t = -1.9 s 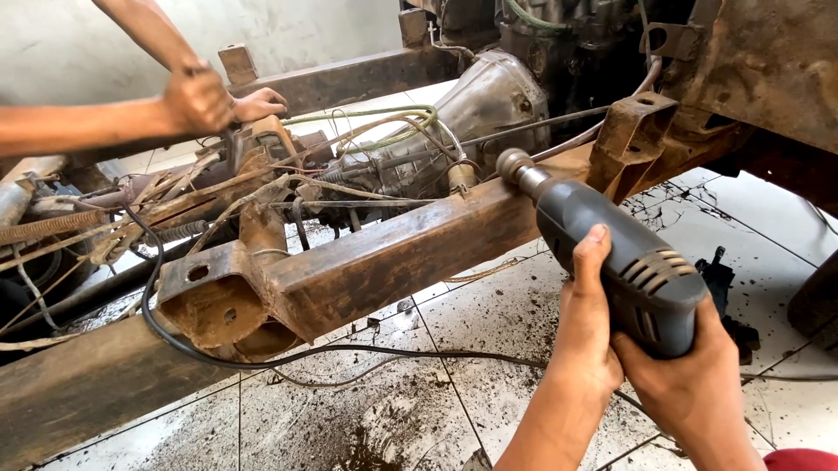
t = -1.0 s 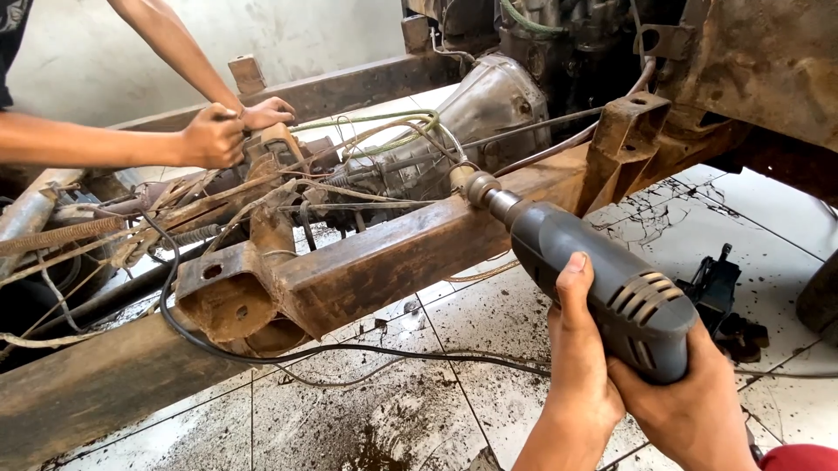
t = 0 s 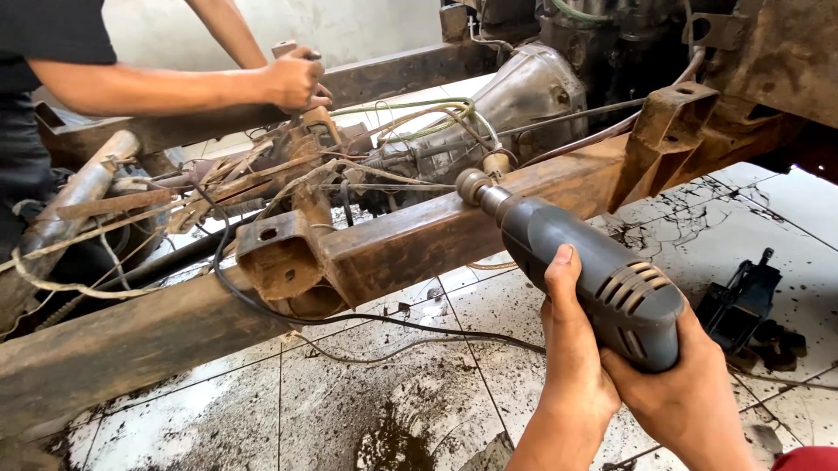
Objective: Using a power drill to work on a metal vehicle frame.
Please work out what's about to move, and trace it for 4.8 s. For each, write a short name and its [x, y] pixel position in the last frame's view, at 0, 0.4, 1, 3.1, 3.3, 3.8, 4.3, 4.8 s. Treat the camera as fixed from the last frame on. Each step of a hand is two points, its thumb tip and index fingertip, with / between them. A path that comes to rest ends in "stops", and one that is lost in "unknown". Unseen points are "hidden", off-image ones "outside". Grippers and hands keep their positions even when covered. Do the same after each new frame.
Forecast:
dark gray power drill with wire brush: [574, 258] [550, 268] [516, 288] [487, 240] [462, 228] [449, 239] [594, 197] [547, 220]
left hand: [560, 252]/[609, 254] [537, 265]/[583, 266] [511, 292]/[562, 294] unknown
right hand: [603, 348]/[638, 289] [584, 359]/[616, 292] [557, 374]/[589, 289] [522, 306]/[553, 240] [502, 311]/[532, 232] [504, 312]/[518, 228] [632, 278]/[657, 208] [599, 304]/[615, 229]

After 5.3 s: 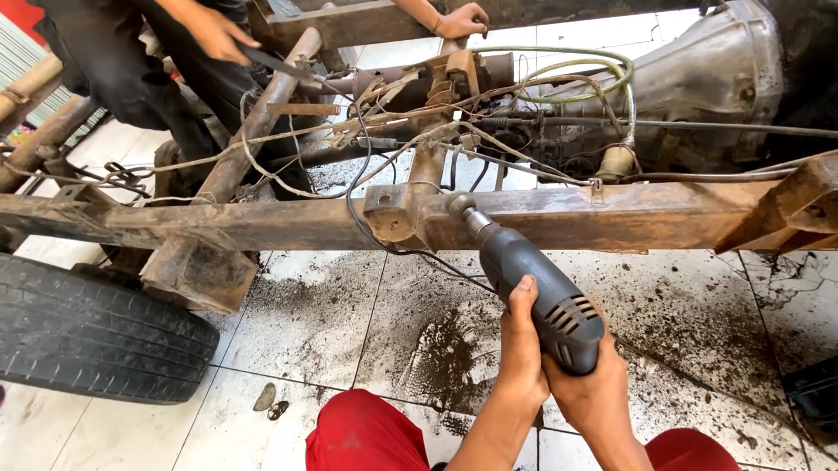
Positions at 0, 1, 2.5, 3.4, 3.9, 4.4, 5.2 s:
dark gray power drill with wire brush: [530, 279] [766, 330] [783, 381] [796, 380] [773, 371] [754, 355] [728, 373]
left hand: [525, 282]/[554, 288] [780, 337]/[796, 360] [810, 396]/[805, 404] [827, 395]/[821, 403] [784, 376]/[799, 404] [774, 375]/[783, 387] [744, 381]/[761, 397]
right hand: [544, 353]/[582, 300] [733, 418]/[804, 399] [740, 453]/[800, 449] [750, 453]/[810, 450] [741, 455]/[794, 443] [717, 442]/[773, 433] [702, 453]/[751, 435]

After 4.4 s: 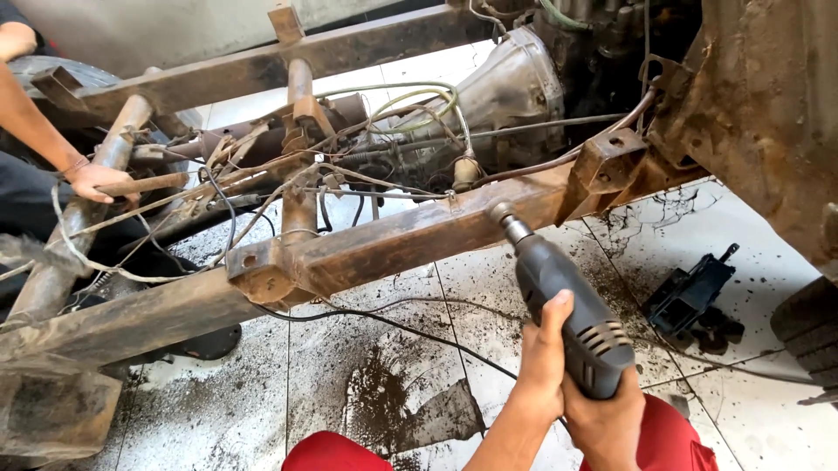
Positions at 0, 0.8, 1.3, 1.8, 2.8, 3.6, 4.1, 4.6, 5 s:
dark gray power drill with wire brush: [559, 290] [550, 312] [542, 313] [569, 292] [563, 336] [547, 325] [555, 315] [553, 318] [556, 312]
left hand: [564, 301]/[582, 308] [550, 313]/[573, 322] [542, 313]/[566, 323] [572, 297]/[594, 311] [566, 339]/[581, 352] [543, 347]/[556, 349] [579, 361]/[566, 345] [585, 369]/[567, 342] [591, 355]/[567, 334]
right hand: [560, 370]/[592, 346] [557, 384]/[584, 354] [551, 385]/[579, 353] [572, 370]/[603, 346] [560, 412]/[602, 378] [525, 378]/[558, 367] [528, 364]/[550, 346] [537, 364]/[543, 345] [538, 359]/[541, 343]

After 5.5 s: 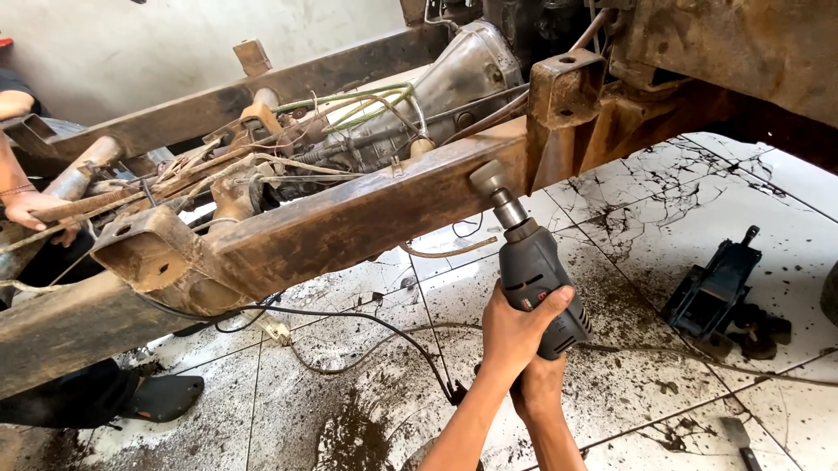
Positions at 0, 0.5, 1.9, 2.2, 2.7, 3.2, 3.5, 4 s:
dark gray power drill with wire brush: [532, 266] [526, 265] [508, 274] [514, 276] [505, 274] [519, 274] [535, 273] [536, 276]
left hand: [571, 297]/[539, 288] [566, 294]/[536, 287] [548, 302]/[518, 297] [553, 304]/[517, 300] [546, 302]/[509, 296] [557, 301]/[521, 296] [572, 302]/[534, 297] [574, 303]/[537, 299]
right hand: [517, 331]/[522, 314] [515, 331]/[520, 314] [497, 337]/[500, 324] [505, 335]/[500, 326] [502, 334]/[497, 324] [511, 329]/[504, 321] [526, 329]/[520, 318] [527, 330]/[520, 320]

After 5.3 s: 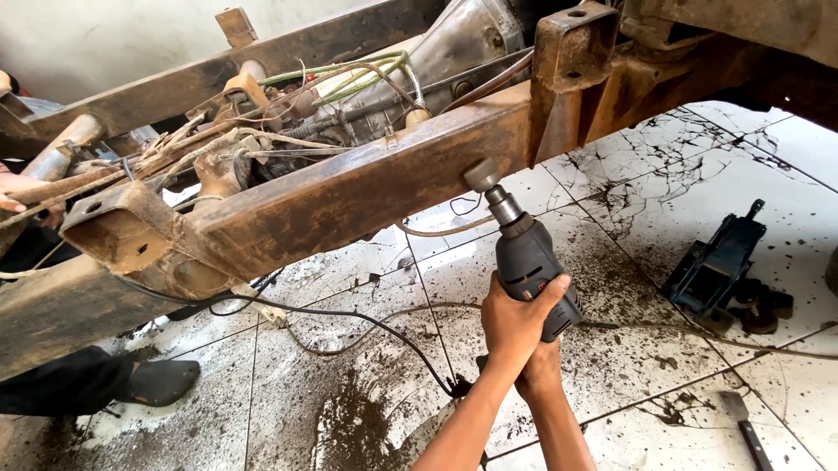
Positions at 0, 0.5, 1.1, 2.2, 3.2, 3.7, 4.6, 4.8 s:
dark gray power drill with wire brush: [526, 256] [554, 255] [538, 257] [533, 267] [493, 275] [437, 282] [364, 294] [368, 295]
left hand: [567, 283]/[535, 278] [593, 282]/[556, 279] [579, 284]/[544, 278] [572, 291]/[543, 286] [530, 295]/[505, 286] [464, 301]/[456, 296] [376, 306]/[387, 298] [381, 308]/[393, 303]
right hand: [520, 314]/[517, 303] [545, 312]/[537, 308] [534, 314]/[527, 307] [525, 328]/[525, 319] [501, 335]/[498, 322] [456, 345]/[459, 332] [396, 355]/[399, 347] [402, 355]/[404, 349]

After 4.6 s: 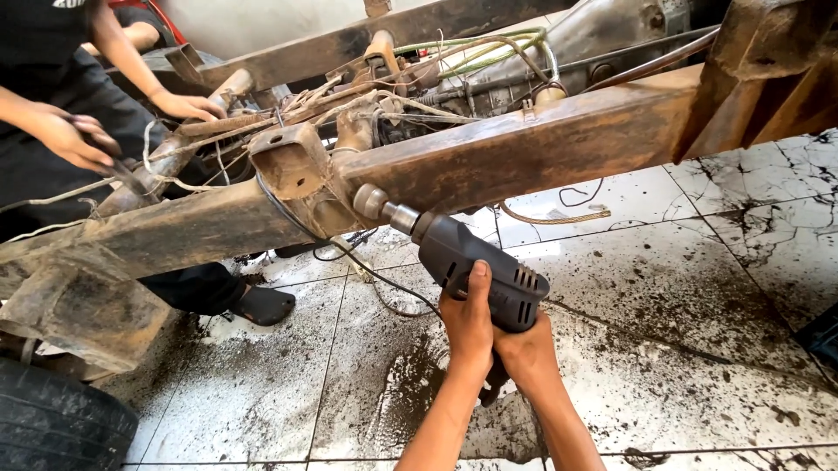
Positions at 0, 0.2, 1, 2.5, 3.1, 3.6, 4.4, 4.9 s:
dark gray power drill with wire brush: [465, 259] [468, 261] [466, 269] [470, 275] [476, 273] [485, 272] [500, 270] [497, 268]
left hand: [481, 270]/[484, 267] [485, 272]/[490, 272] [482, 280]/[489, 282] [484, 284]/[491, 286] [490, 283]/[497, 286] [501, 282]/[508, 287] [516, 282]/[525, 285] [510, 282]/[519, 283]
right hand: [486, 322]/[488, 316] [490, 324]/[491, 319] [492, 330]/[495, 325] [496, 334]/[500, 329] [502, 336]/[505, 332] [512, 335]/[513, 327] [524, 335]/[528, 332] [523, 332]/[527, 325]

